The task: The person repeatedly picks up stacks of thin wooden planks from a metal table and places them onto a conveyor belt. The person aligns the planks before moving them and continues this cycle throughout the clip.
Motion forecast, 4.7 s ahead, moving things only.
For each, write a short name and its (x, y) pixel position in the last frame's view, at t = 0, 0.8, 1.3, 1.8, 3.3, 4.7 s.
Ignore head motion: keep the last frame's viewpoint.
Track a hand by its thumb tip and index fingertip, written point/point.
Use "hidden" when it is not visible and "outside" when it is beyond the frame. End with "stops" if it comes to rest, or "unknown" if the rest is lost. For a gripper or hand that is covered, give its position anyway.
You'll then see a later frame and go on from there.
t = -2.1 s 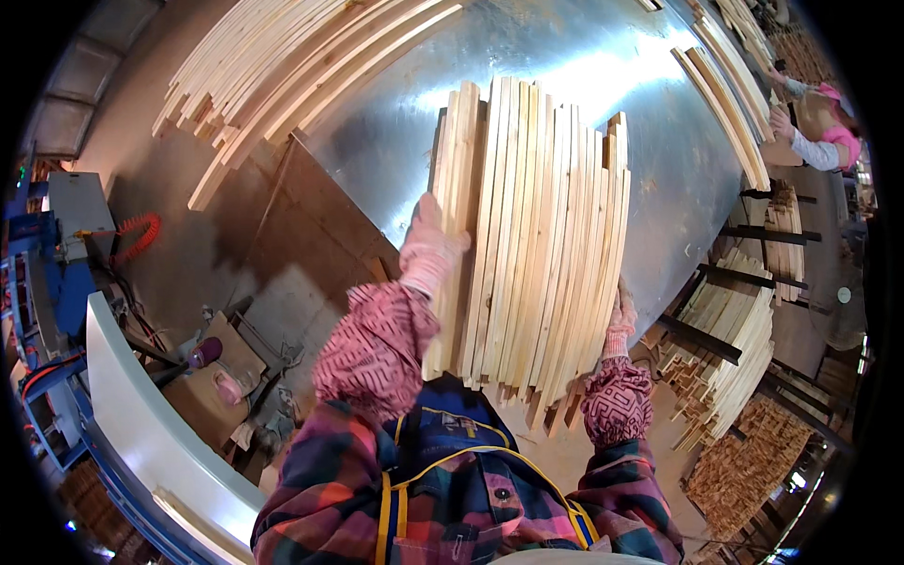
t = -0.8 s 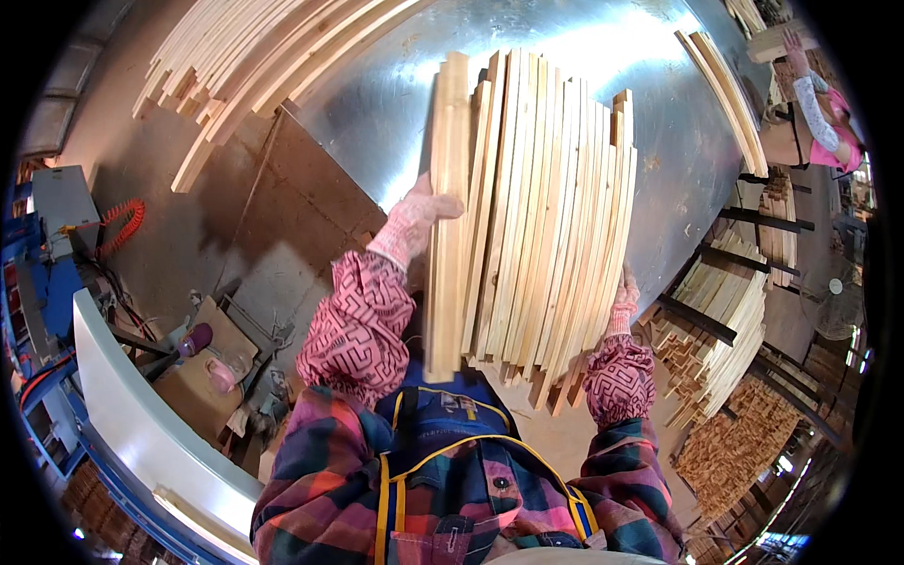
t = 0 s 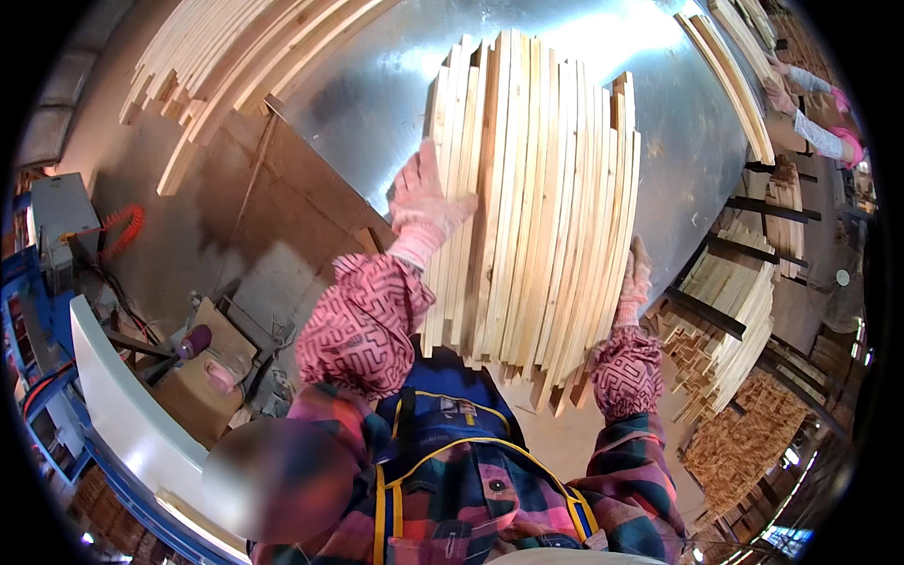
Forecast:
wide stack of pale wooden planks: (531, 212) (516, 342) (458, 447) (277, 479) (207, 531) (210, 546)
left hand: (467, 202)/(417, 146) (471, 376)/(447, 332) (433, 480)/(382, 440) (248, 495)/(223, 487) (210, 549)/(201, 539) (203, 557)/(190, 542)

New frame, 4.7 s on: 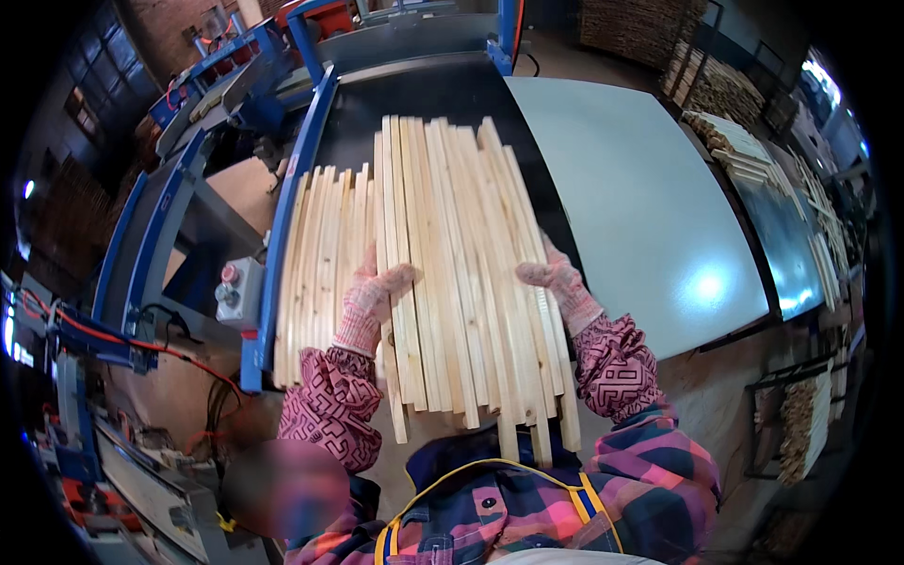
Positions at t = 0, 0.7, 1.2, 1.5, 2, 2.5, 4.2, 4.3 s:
wide stack of pale wooden planks: (463, 275) (531, 258) (510, 262) (496, 265) (527, 263) (544, 264) (483, 163) (483, 163)
narrow bundle of wooden planks: hidden hidden (615, 248) (627, 251) (626, 248) (629, 229) (622, 254) (622, 256)
left hand: (403, 266)/(385, 244) (533, 233)/(498, 215) unknown
right hand: (526, 257)/(530, 232) (605, 233)/(621, 218) (598, 257)/(604, 226) (616, 252)/(621, 216) (616, 250)/(619, 220) (572, 264)/(576, 258) (673, 281)/(672, 262) (667, 276)/(665, 262)

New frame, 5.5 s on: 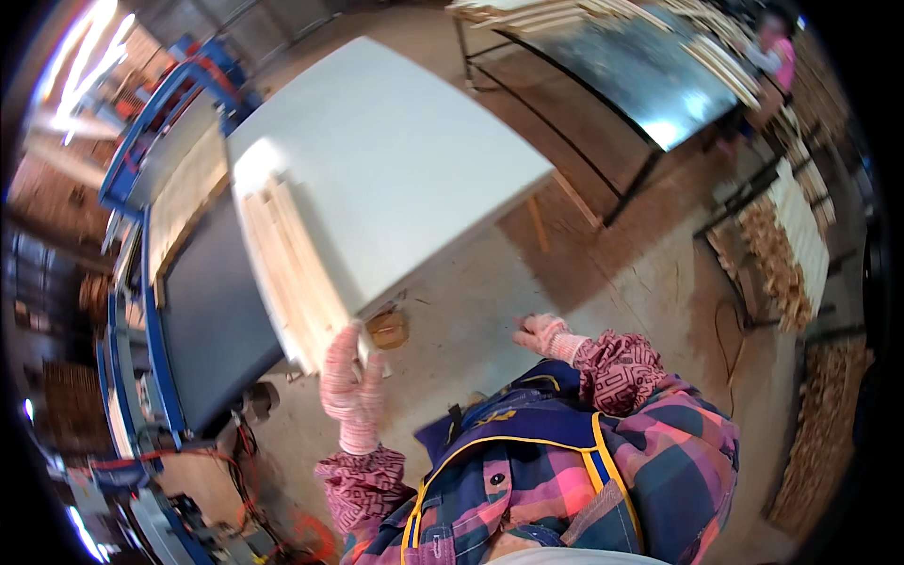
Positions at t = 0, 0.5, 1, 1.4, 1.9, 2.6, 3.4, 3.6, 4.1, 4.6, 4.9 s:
single wooden plank: (538, 223) (538, 223) (538, 223) (538, 223) (527, 222) (544, 166) (654, 118) (656, 115) (656, 100) (656, 87) (656, 70)
single wooden plank: (576, 198) (576, 198) (576, 198) (576, 198) (566, 193) (579, 155) (667, 113) (668, 109) (665, 95) (663, 84) (661, 70)
left hand: (375, 352)/(350, 326) (604, 229)/(596, 207) (554, 270)/(551, 278) (546, 266)/(535, 260) (546, 247)/(547, 251) (580, 206)/(582, 210) (670, 156)/(660, 159) (681, 150)/(667, 152) (679, 131)/(666, 128) (673, 105)/(660, 103) (672, 89)/(659, 88)
right hand: (510, 338)/(513, 320) (611, 273)/(610, 271) (614, 257)/(614, 258) (599, 249)/(601, 248) (588, 234)/(595, 232) (614, 205)/(614, 213) (669, 161)/(668, 160) (676, 167)/(679, 161) (692, 154)/(687, 143) (700, 124)/(699, 124) (718, 101)/(719, 100)

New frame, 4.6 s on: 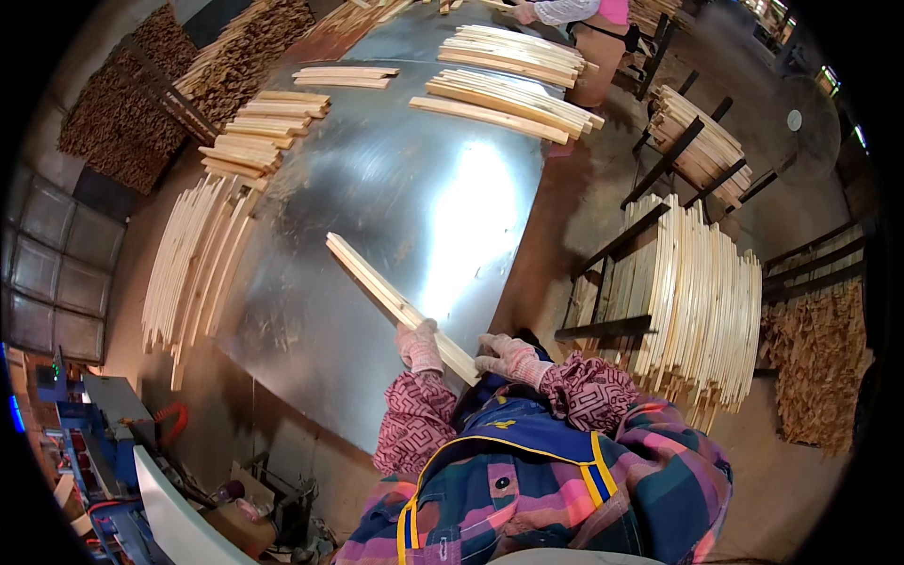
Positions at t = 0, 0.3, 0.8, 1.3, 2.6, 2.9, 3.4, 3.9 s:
single wooden plank: (395, 311) (393, 242) (377, 225) stops
single wooden plank: (401, 304) (399, 235) (387, 212) stops
bundle of yellow-edged wooden planks: (508, 105) (508, 105) (481, 125) (473, 144) (472, 88) (460, 83) (364, 381) (361, 378)
left hand: (433, 326)/(415, 327) (430, 260)/(410, 268) (473, 156)/(444, 162) (462, 146)/(440, 153) (479, 116)/(431, 89) (477, 163)/(425, 150) (408, 372)/(387, 411) (378, 414)/(370, 402)
right hand: (480, 364)/(483, 343) (517, 212)/(521, 196) (517, 132)/(530, 131) (486, 141)/(498, 138) (499, 112)/(512, 86) (497, 143)/(500, 117) (359, 372)/(353, 339) (354, 380)/(345, 355)

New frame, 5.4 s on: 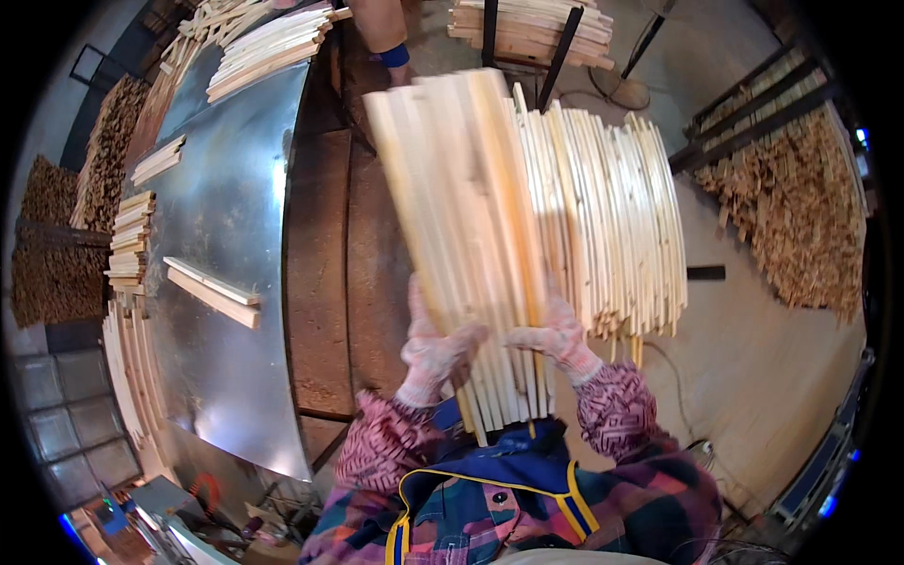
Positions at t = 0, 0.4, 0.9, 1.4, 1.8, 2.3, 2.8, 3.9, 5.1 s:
single wooden plank: (209, 297) (209, 297) (209, 297) (209, 297) (209, 297) (221, 286) (227, 276) stops
bundle of yellow-edged wooden planks: (473, 240) (515, 223) (494, 222) (494, 222) (494, 222) hidden hidden hidden hidden
left hand: (470, 331)/(423, 285) (494, 241)/(459, 216) (473, 231)/(436, 206) (397, 406)/(393, 392) (344, 474)/(334, 468) (320, 455)/(312, 449) (342, 543)/(336, 536) (134, 439)/(130, 430) (130, 399)/(130, 384)
right hand: (507, 332)/(518, 284) (538, 258)/(562, 222) (535, 222)/(546, 222) (480, 205)/(492, 175) (274, 311)/(271, 258) (276, 293)/(271, 272) (280, 401)/(263, 374) (154, 393)/(154, 376) (150, 385)/(163, 374)

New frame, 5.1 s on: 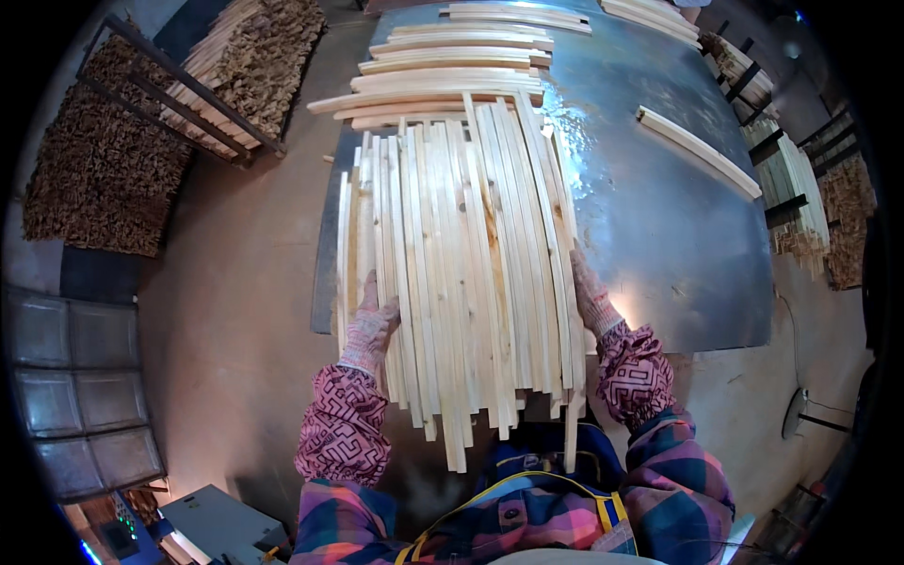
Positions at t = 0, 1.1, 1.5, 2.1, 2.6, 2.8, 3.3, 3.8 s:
wide stack of long wooden planks: (463, 268) (442, 242) (303, 262) (385, 404) (387, 408) (383, 407) (390, 505) outside
left hand: (399, 299)/(378, 272) (409, 309)/(379, 301) (313, 351)/(279, 367) (424, 496)/(422, 510) (450, 532)/(433, 544) outside outside outside
right hand: (574, 248)/(573, 241) (518, 187)/(511, 206) (358, 188)/(362, 210) (346, 327)/(334, 337) (361, 337)/(358, 365) (399, 353)/(379, 366) (386, 440)/(375, 440) outside

